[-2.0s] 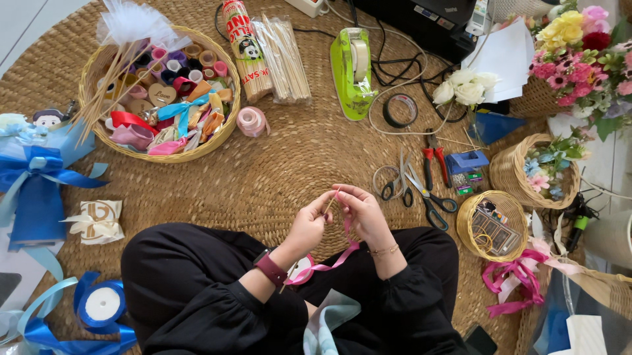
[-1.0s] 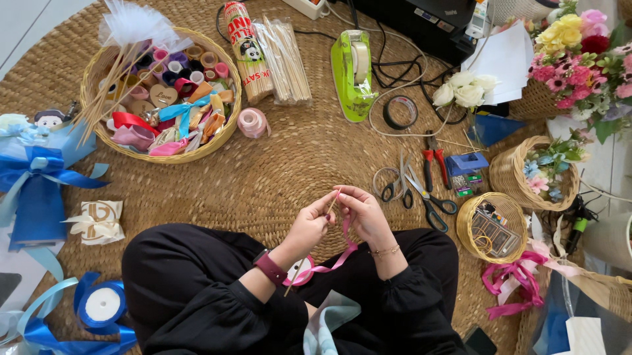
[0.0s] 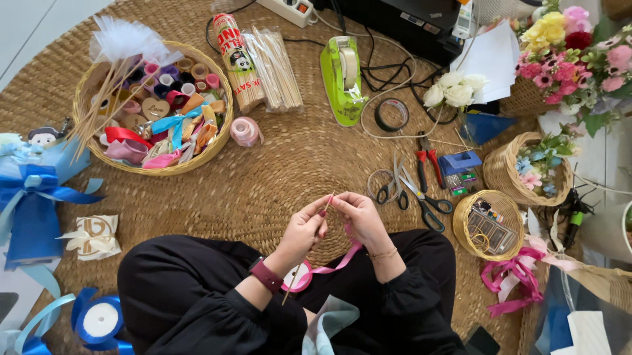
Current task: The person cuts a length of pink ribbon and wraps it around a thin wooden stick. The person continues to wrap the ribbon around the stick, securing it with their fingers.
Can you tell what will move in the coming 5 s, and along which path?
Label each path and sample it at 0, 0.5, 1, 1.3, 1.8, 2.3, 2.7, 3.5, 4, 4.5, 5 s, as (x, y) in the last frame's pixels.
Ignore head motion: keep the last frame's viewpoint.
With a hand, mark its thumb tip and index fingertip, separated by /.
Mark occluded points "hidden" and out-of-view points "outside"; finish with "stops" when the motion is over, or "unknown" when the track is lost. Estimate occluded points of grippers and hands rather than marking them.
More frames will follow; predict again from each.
pink ribbon with spool: (354, 244) (344, 241) (344, 243) (342, 243) (343, 244) (342, 242) (342, 245) (328, 253) (326, 252) (336, 251) (340, 251)
left hand: (323, 212)/(331, 196) (321, 211)/(330, 194) (321, 211)/(328, 193) (319, 209)/(327, 198) (329, 213)/(330, 202) (322, 211)/(328, 214) (320, 210)/(322, 209) (319, 209)/(324, 210) (315, 208)/(320, 209) (315, 205)/(324, 208) (315, 205)/(319, 200)

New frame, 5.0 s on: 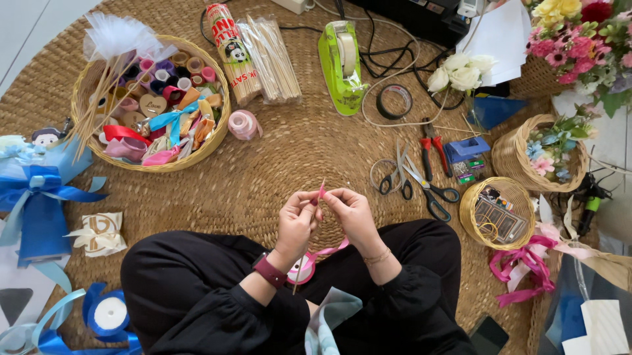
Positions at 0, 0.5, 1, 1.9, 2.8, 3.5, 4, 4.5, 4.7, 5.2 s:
left hand: (315, 199)/(319, 194) (317, 201)/(320, 197) (319, 201)/(320, 201) (320, 205)/(326, 204) (324, 206)/(327, 206) (317, 207)/(318, 207) (315, 208)/(319, 190) (315, 208)/(319, 193) (317, 213)/(323, 194) (314, 213)/(318, 197)
right hand: (323, 194)/(322, 195) (327, 195)/(325, 192) (327, 197)/(323, 193) (331, 193)/(328, 193) (332, 194)/(327, 194) (326, 198)/(330, 206) (324, 199)/(323, 200) (323, 199)/(324, 203) (324, 199)/(325, 203) (323, 195)/(324, 194)

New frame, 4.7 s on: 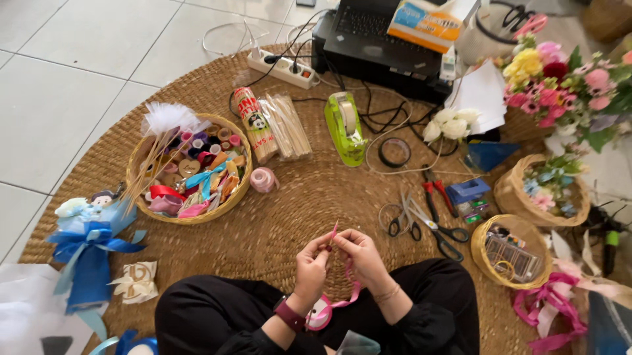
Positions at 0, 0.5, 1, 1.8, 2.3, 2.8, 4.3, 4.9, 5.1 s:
left hand: (330, 252)/(334, 235) (327, 253)/(330, 238) (327, 248)/(329, 240) (328, 247)/(330, 238) (333, 246)/(336, 244) (331, 246)/(336, 247) (332, 249)/(334, 251) (334, 250)/(337, 255) (337, 249)/(335, 248)

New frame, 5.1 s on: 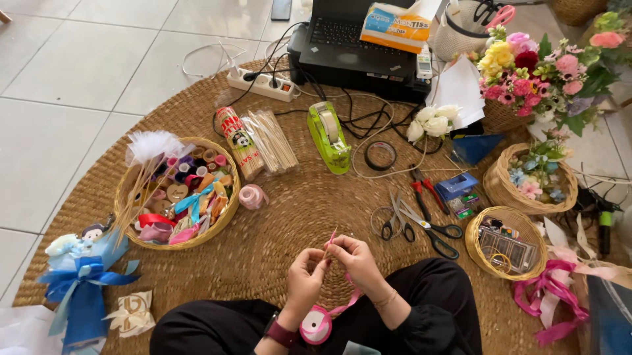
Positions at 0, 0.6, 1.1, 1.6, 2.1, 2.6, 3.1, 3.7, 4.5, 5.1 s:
left hand: (327, 259)/(326, 259) (323, 258)/(325, 257) (320, 259)/(326, 246) (321, 260)/(324, 245) (322, 259)/(323, 249) (318, 256)/(322, 246) (318, 257)/(321, 247) (318, 257)/(320, 250) (316, 258)/(318, 256) (318, 260)/(320, 256)

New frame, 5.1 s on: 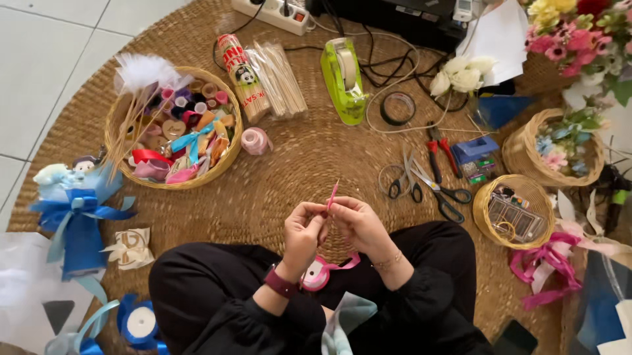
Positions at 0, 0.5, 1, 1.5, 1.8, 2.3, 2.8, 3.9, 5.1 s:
thin wooden stick: (327, 212) (331, 210) (327, 209) (324, 208) (320, 205) (270, 184) (310, 198) (321, 208) (333, 206)
pink ribbon with spool: (354, 256) (351, 247) (350, 247) (350, 249) (349, 247) (308, 202) (316, 228) (333, 240) (335, 238)
left hand: (324, 214)/(326, 210) (332, 212)/(329, 211) (327, 211)/(331, 212) (323, 209)/(326, 200) (318, 206)/(322, 197) (270, 187)/(270, 178) (305, 199)/(312, 191) (320, 208)/(321, 204) (328, 212)/(333, 215)
right hand: (332, 206)/(328, 202) (337, 199)/(332, 198) (335, 202)/(331, 200) (331, 204)/(331, 201) (329, 208)/(334, 205) (335, 223)/(335, 220) (338, 190)/(324, 182) (327, 200)/(324, 195) (340, 193)/(334, 193)

